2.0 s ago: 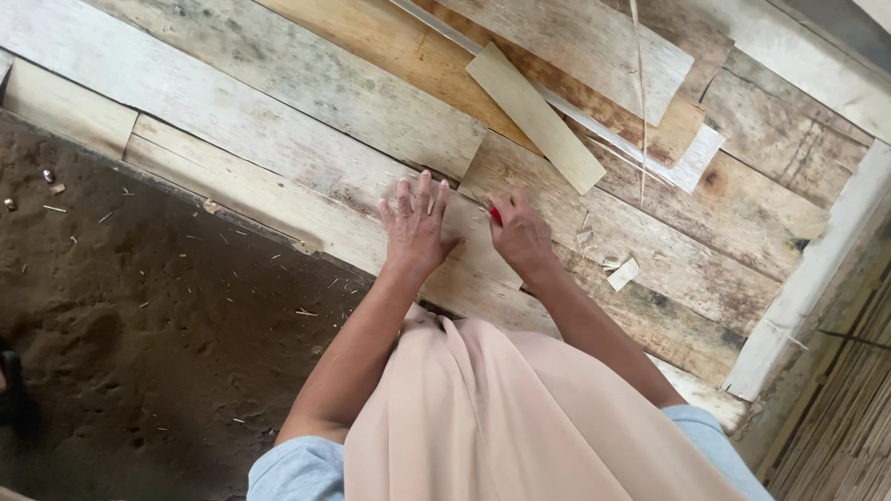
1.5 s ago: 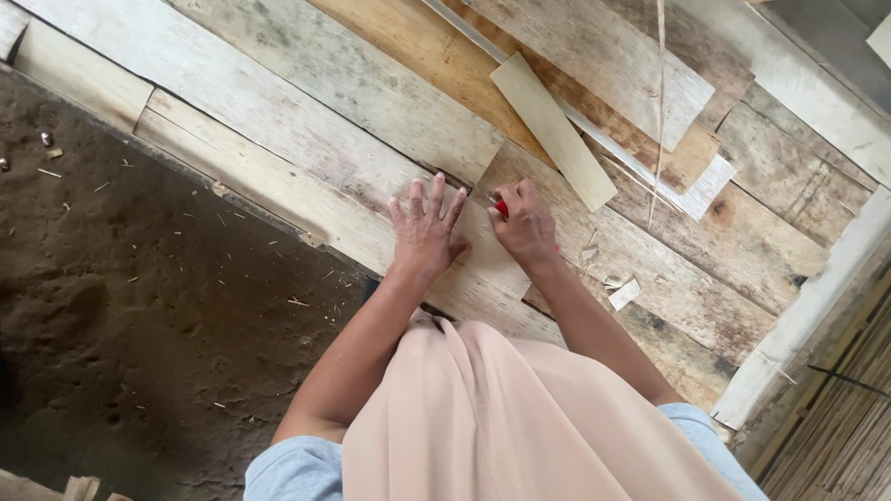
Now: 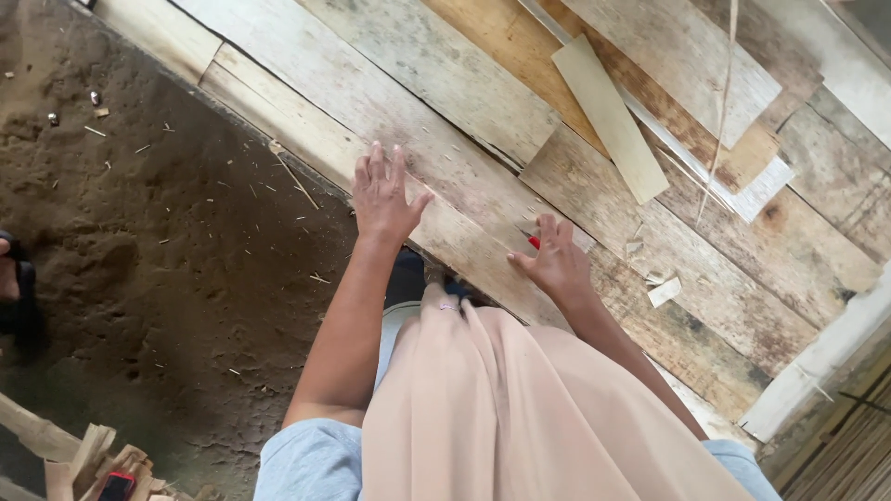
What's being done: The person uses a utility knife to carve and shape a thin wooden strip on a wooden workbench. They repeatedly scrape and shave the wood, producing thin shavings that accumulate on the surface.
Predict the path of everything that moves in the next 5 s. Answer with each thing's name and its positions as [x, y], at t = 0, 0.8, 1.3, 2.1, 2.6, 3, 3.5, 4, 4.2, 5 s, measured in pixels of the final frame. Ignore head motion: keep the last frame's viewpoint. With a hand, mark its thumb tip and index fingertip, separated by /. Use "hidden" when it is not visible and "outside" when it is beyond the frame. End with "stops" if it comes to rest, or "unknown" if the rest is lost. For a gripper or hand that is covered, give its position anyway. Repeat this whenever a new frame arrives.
red utility knife: [535, 242] [532, 224] [400, 159] [401, 156] [411, 165] [416, 171] [420, 170] [413, 171] [416, 169] [428, 184]
long whitish veneer sheet: [362, 104] [337, 91] stops
left hand: [430, 198]/[400, 150] [361, 163]/[365, 114] [368, 159]/[362, 108] [380, 134]/[380, 114] [383, 135]/[380, 93] [401, 147]/[379, 90] [405, 149]/[380, 87] [404, 147]/[379, 87] [402, 147]/[381, 87] [419, 195]/[425, 156]
right hand: [508, 257]/[537, 227] [516, 233]/[523, 219] [395, 159]/[404, 156] [396, 162]/[403, 156] [417, 172]/[424, 176] [414, 178]/[424, 178] [422, 176]/[417, 159] [423, 178]/[417, 170] [431, 179]/[414, 153] [433, 188]/[436, 189]

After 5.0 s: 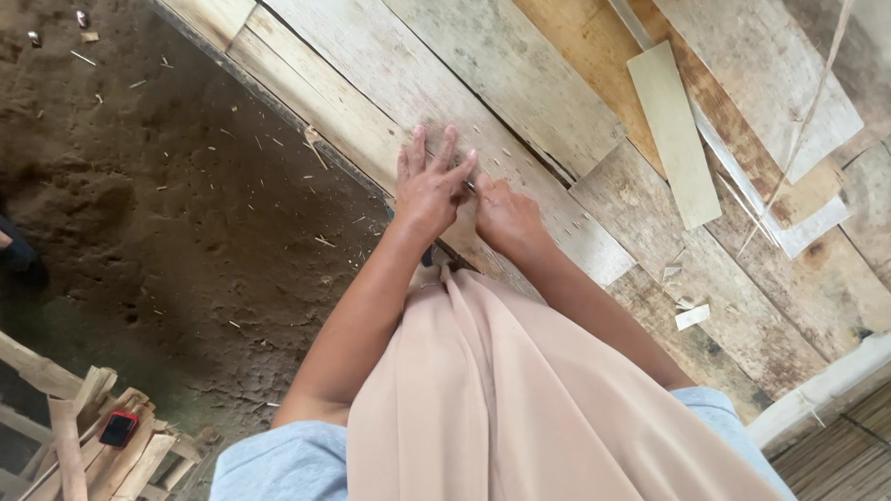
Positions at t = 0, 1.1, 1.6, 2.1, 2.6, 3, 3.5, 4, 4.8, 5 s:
red utility knife: [477, 193] [498, 216] [516, 230] [526, 239] [532, 247] [542, 259] [547, 262] [558, 275] [563, 280] [566, 282]
left hand: [463, 200]/[475, 159] [486, 211]/[490, 163] [482, 222]/[513, 181] [509, 233]/[515, 193] [522, 251]/[531, 207] [523, 248]/[528, 207] [532, 256]/[543, 216] [536, 262]/[550, 222] [540, 271]/[563, 230] [552, 275]/[569, 236]
right hand: [484, 200]/[484, 199] [511, 226]/[510, 222] [528, 240]/[523, 233] [539, 253]/[533, 247] [544, 255]/[542, 255] [555, 270]/[553, 264] [560, 271]/[555, 267] [576, 290]/[567, 282] [581, 293]/[575, 285] [584, 295]/[577, 288]

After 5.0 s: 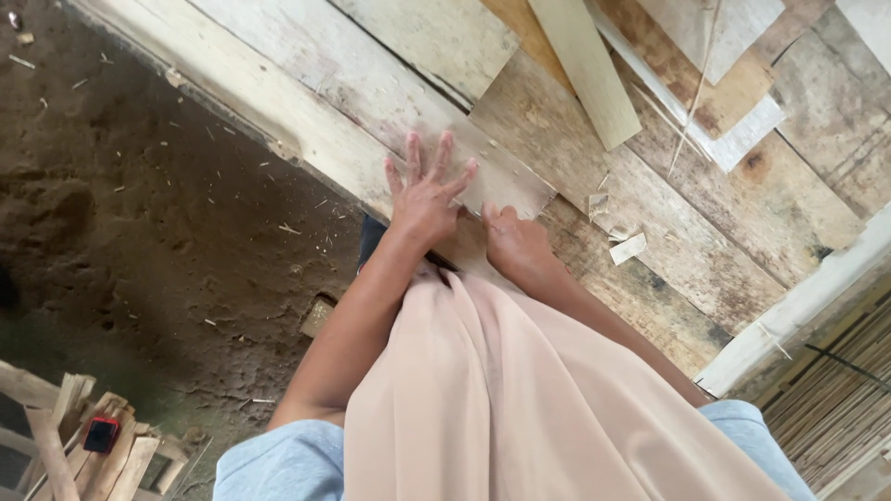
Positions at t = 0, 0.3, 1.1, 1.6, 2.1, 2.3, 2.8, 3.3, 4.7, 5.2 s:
red utility knife: [479, 218] [488, 223] [499, 229] [509, 238] [520, 244] [519, 246] [530, 253] [537, 256] [524, 251] [521, 232]
left hand: [461, 211]/[474, 167] [463, 213]/[477, 168] [477, 221]/[492, 174] [471, 221]/[491, 174] [468, 221]/[491, 174] [467, 221]/[490, 175] [470, 222]/[491, 174] [469, 226]/[486, 175] [452, 214]/[463, 205] [449, 217]/[463, 202]
right hand: [497, 229]/[493, 224] [506, 238]/[501, 235] [515, 241]/[509, 239] [520, 251]/[518, 247] [533, 263]/[528, 257] [534, 265]/[528, 257] [531, 265]/[537, 260] [538, 262]/[545, 260] [520, 255]/[523, 252] [511, 245]/[519, 244]

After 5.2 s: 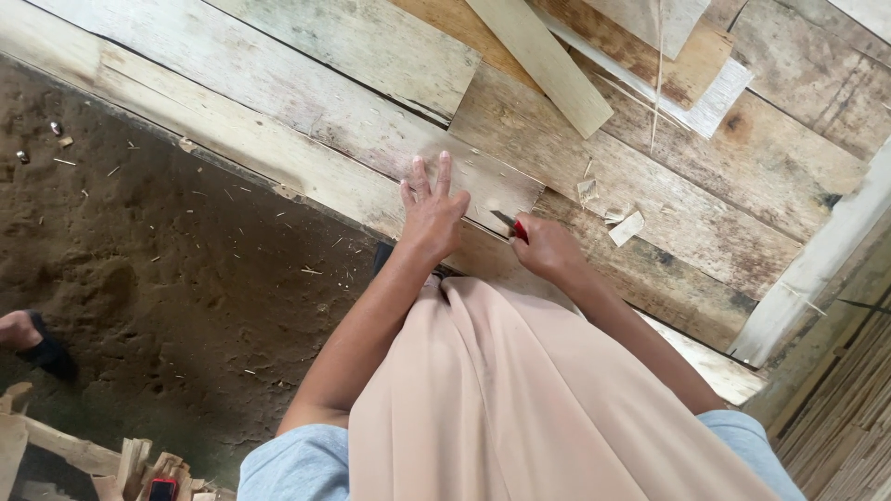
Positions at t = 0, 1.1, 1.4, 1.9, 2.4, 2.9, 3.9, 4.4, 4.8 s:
red utility knife: [519, 230] [506, 215] [504, 215] [509, 225] [532, 196] [470, 240] [436, 210] [490, 186] [520, 193]
long whitish veneer sheet: [265, 84] [265, 84] [265, 84] [265, 84] [265, 84] [265, 84] [265, 84] [265, 84] [229, 58]
thin wood sliver: hidden hidden hidden hidden [426, 186] [435, 178] [373, 135] [403, 130] [397, 144]
left hand: [448, 226]/[459, 211] [449, 225]/[459, 210] [449, 223]/[459, 213] [448, 223]/[459, 215] [444, 203]/[445, 191] [433, 177]/[430, 177] [333, 115]/[354, 112] [408, 152]/[421, 136] [412, 161]/[421, 152]
right hand: [511, 244]/[520, 241] [496, 234]/[513, 226] [500, 235]/[511, 223] [506, 236]/[511, 224] [513, 218]/[522, 220] [439, 233]/[431, 217] [410, 212]/[413, 170] [484, 191]/[496, 182] [513, 198]/[530, 180]

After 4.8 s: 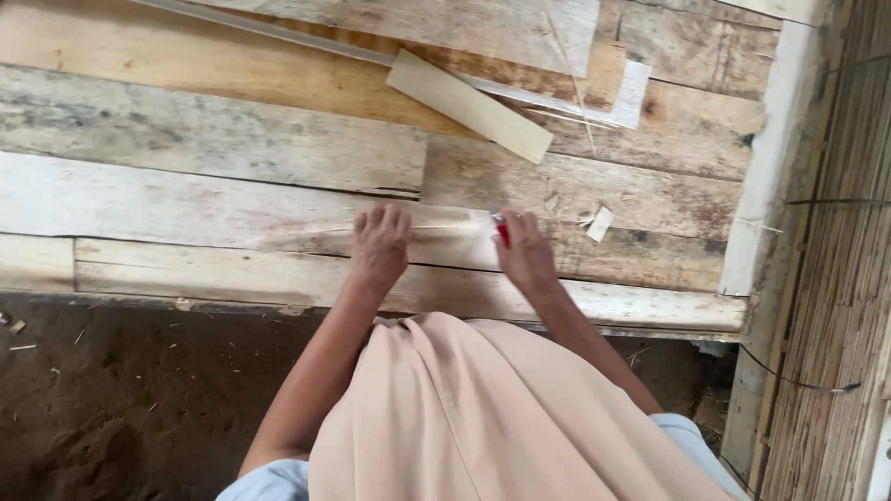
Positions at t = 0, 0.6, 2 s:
red utility knife: [503, 232] [514, 261] [514, 261]
long whitish veneer sheet: [195, 209] [242, 218] [242, 218]
thin wood sliver: [379, 228] [530, 197] [501, 244]
long thin wood strip: [565, 58] [565, 58] [435, 120]
left hand: [396, 238]/[402, 228] [521, 226]/[522, 215] [481, 156]/[492, 149]
right hand: [497, 237]/[505, 215] [561, 217]/[573, 197] [560, 229]/[552, 216]

